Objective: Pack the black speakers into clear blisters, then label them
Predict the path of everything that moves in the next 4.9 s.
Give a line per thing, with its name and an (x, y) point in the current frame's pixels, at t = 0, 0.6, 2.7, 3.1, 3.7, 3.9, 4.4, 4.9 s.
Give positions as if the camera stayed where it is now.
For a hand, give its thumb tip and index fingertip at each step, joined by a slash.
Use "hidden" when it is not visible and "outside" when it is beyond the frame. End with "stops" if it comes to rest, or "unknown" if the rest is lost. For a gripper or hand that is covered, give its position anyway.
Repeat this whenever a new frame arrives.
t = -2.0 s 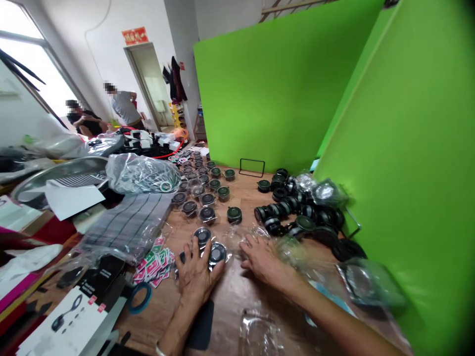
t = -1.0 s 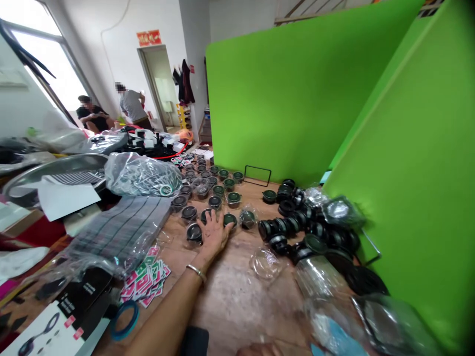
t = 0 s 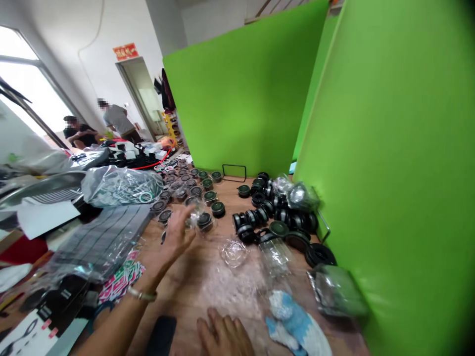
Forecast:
blue and white cloth: (295, 322) (295, 322) outside (281, 344) (288, 346) stops
round black speaker: (218, 209) (218, 209) (237, 330) (182, 335) (158, 306) (156, 303) (180, 323) (170, 283)
clear plastic blister: hidden (207, 347) (185, 347) (188, 345) (169, 335) (170, 341) (175, 332) (167, 287)
clear plastic blister: (194, 210) (197, 260) (191, 245) stops
left hand: (194, 227)/(198, 208) (182, 305)/(188, 278) (234, 335)/(237, 332) (186, 349)/(185, 315) (157, 301)/(157, 287) (148, 301)/(154, 288) (183, 342)/(183, 308) (168, 320)/(167, 303)
right hand: (199, 351)/(199, 316) outside/(207, 332) outside (289, 351)/outside (227, 349)/(230, 331) outside (208, 311)/(210, 326) (198, 267)/(189, 256)

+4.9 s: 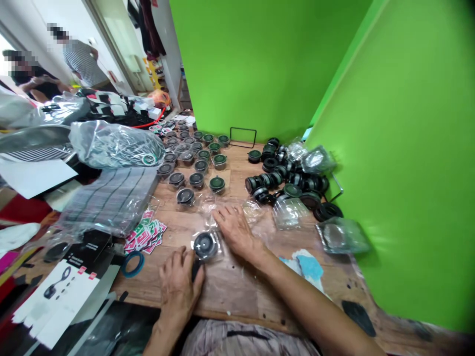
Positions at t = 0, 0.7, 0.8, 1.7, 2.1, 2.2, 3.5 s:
clear plastic blister: (216, 215) (243, 260) (242, 257) (248, 255) (274, 265) (294, 282) (294, 282)
stack of clear blisters: (290, 213) (290, 213) (290, 213) (290, 213) (290, 213) (290, 213) (300, 209)
left hand: (201, 263)/(197, 251) (179, 237)/(174, 225) (152, 224)/(144, 216) (223, 229)/(225, 212) (244, 250)/(246, 236) (236, 241)/(237, 235) (220, 217)/(218, 206)
right hand: (224, 222)/(214, 213) (252, 247)/(252, 231) (255, 249)/(254, 233) (246, 278)/(248, 281) (268, 280)/(266, 279) (260, 249)/(255, 244) (302, 217)/(297, 210)

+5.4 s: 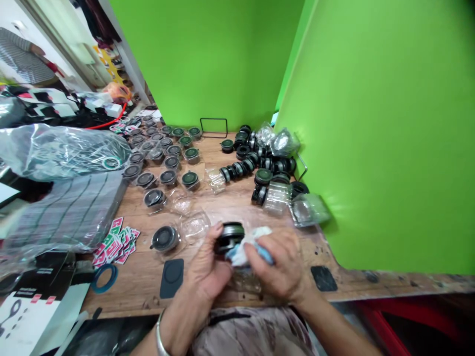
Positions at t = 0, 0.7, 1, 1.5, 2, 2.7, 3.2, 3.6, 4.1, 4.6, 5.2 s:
blue and white cloth: (251, 248) (281, 224) (276, 224) (264, 251) stops
round black speaker: (230, 238) (231, 261) stops
round black speaker: (259, 195) (259, 195) (259, 195) (259, 195) (259, 195) (259, 195) (259, 195) (259, 195) (259, 195) (259, 195) (231, 228)
clear plastic blister: (245, 280) (232, 262) stops
clear plastic blister: (194, 227) (194, 227) (203, 220) (211, 219) (205, 222) stops
stack of clear blisters: (277, 197) (277, 197) (277, 197) (278, 194) (273, 206) (225, 238) (222, 233) (234, 212) (222, 230) (154, 222) (146, 230)
left hand: (222, 223)/(226, 227) (221, 269)/(224, 275) (205, 230)/(205, 234) (216, 233)/(215, 231) (237, 240)/(235, 215) (230, 243)/(219, 215) (216, 244)/(206, 221) (159, 224)/(127, 203) (214, 245)/(214, 253) (155, 240)/(157, 242) (226, 246)/(219, 222)
right hand: (256, 249)/(246, 240) (277, 235)/(275, 229) (273, 240)/(270, 232) (280, 204)/(275, 182) (282, 224)/(268, 211) (234, 237)/(231, 234) (245, 220)/(246, 230) (242, 209)/(244, 220) (228, 243)/(224, 251) (252, 223)/(246, 227) (235, 234)/(236, 205)

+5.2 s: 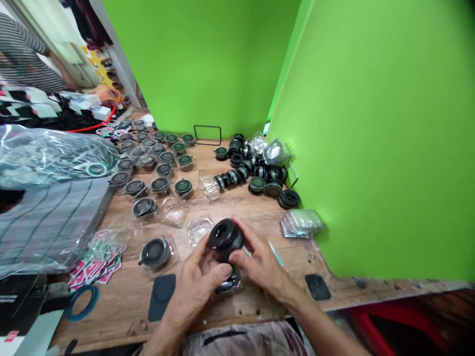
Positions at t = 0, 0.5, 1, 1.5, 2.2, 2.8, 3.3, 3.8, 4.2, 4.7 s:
blue and white cloth: (275, 255) (271, 251) (267, 230) (267, 234) (267, 232) (268, 232) (268, 232) (267, 232) (266, 234) (264, 235)
round black speaker: (226, 239) (227, 260) (205, 248) (196, 227) (189, 246) stops
round black speaker: hidden hidden hidden (220, 183) (220, 183) (220, 183) (227, 179) (222, 194) (251, 237) (218, 229)
round black speaker: hidden hidden hidden (229, 179) (229, 179) (229, 179) (235, 177) (234, 198) (270, 241) (248, 215)
clear plastic blister: (209, 188) (209, 188) (209, 188) (209, 188) (210, 184) (212, 218) (196, 212) stops
left hand: (223, 261)/(214, 234) (235, 270)/(228, 240) (215, 258)/(211, 234) (203, 230)/(194, 216) (220, 190)/(219, 171) (215, 227)/(211, 214) (229, 184)/(223, 174) (229, 196)/(224, 185) (264, 253)/(257, 223) (208, 215)/(226, 224)
right hand: (232, 248)/(232, 216) (276, 249)/(270, 244) (266, 235)/(263, 225) (263, 247)/(259, 237) (265, 247)/(259, 237) (264, 246)/(259, 237) (265, 246)/(259, 237) (265, 246)/(261, 234) (285, 221)/(267, 215) (251, 232)/(254, 215)

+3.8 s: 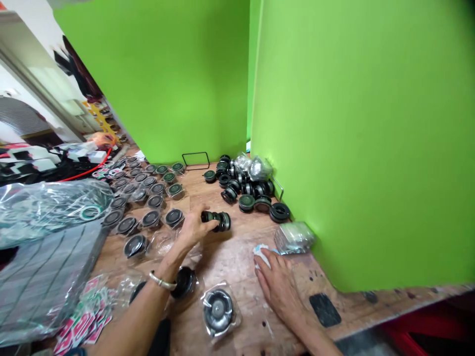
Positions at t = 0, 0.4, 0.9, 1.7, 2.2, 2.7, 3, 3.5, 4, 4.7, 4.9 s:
blue and white cloth: (261, 253) (260, 255) (257, 258) (219, 277) (277, 267) (281, 261) (282, 261) (234, 271) (291, 262) stops
round black speaker: (210, 220) (237, 265) (206, 260) (188, 248) (178, 242) (182, 238) (186, 239) stops
round black speaker: (223, 222) (258, 265) (241, 236) (240, 236) (240, 236) (240, 236) (243, 236) (235, 293) (253, 283) (257, 289) (259, 288)
clear plastic blister: (161, 244) (161, 244) (161, 244) (161, 244) (161, 244) (161, 244) (161, 244) (161, 244) (161, 244) (162, 247) (145, 236)
left hand: (216, 221)/(211, 210) (249, 281)/(241, 247) (195, 245)/(213, 253) (244, 297)/(226, 250) (189, 243)/(180, 233) (218, 236)/(209, 218) (251, 250)/(249, 228) (243, 258)/(246, 263) (263, 317)/(243, 248) (159, 257)/(161, 257) (153, 250)/(160, 249)
right hand: (262, 269)/(256, 256) (266, 242)/(253, 237) (244, 256)/(245, 237) (231, 282)/(220, 265) (275, 275)/(268, 264) (273, 274)/(268, 264) (275, 274)/(268, 265) (237, 278)/(231, 257) (247, 284)/(247, 258) (249, 296)/(251, 269) (253, 291)/(256, 267)

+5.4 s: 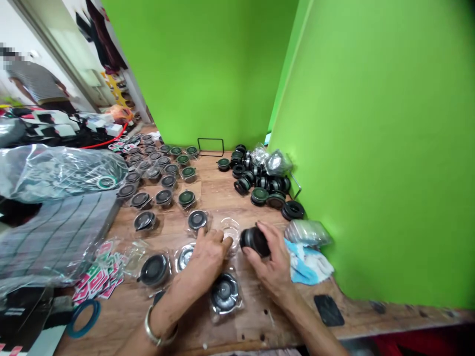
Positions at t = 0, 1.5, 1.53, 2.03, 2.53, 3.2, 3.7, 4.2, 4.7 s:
black speaker in clear blister: (186, 199) (192, 181) (190, 182) (188, 173) stops
round black speaker: (154, 270) (171, 222) (170, 221) stops
round black speaker: (224, 293) (224, 293) (224, 293) (224, 293) (226, 289) (223, 181) (208, 187) stops
round black speaker: (186, 258) (186, 258) (186, 258) (198, 251) (187, 232) stops
round black speaker: (255, 241) (197, 219) (197, 219) (216, 200) (195, 182) stops
clear plastic blister: (155, 273) (172, 224) (170, 225) (168, 221) stops
clear plastic blister: (225, 297) (225, 297) (225, 297) (225, 297) (224, 294) (223, 184) (208, 190) stops
clear plastic blister: (185, 261) (185, 261) (185, 261) (199, 253) (188, 235) stops
clear plastic blister: (229, 233) (197, 222) (197, 222) (223, 203) (212, 189) stops
left hand: (224, 248)/(229, 247) (163, 238)/(162, 222) (164, 239)/(162, 223) (204, 263)/(199, 244) (180, 251)/(174, 236) (220, 235)/(225, 239) unknown
right hand: (248, 246)/(256, 224) (194, 188)/(198, 177) (194, 192)/(197, 182) (218, 201)/(220, 193) (218, 293)/(207, 259) (214, 187)/(217, 171) (196, 156)/(202, 150) (213, 171)/(216, 168) (226, 183)/(227, 173)

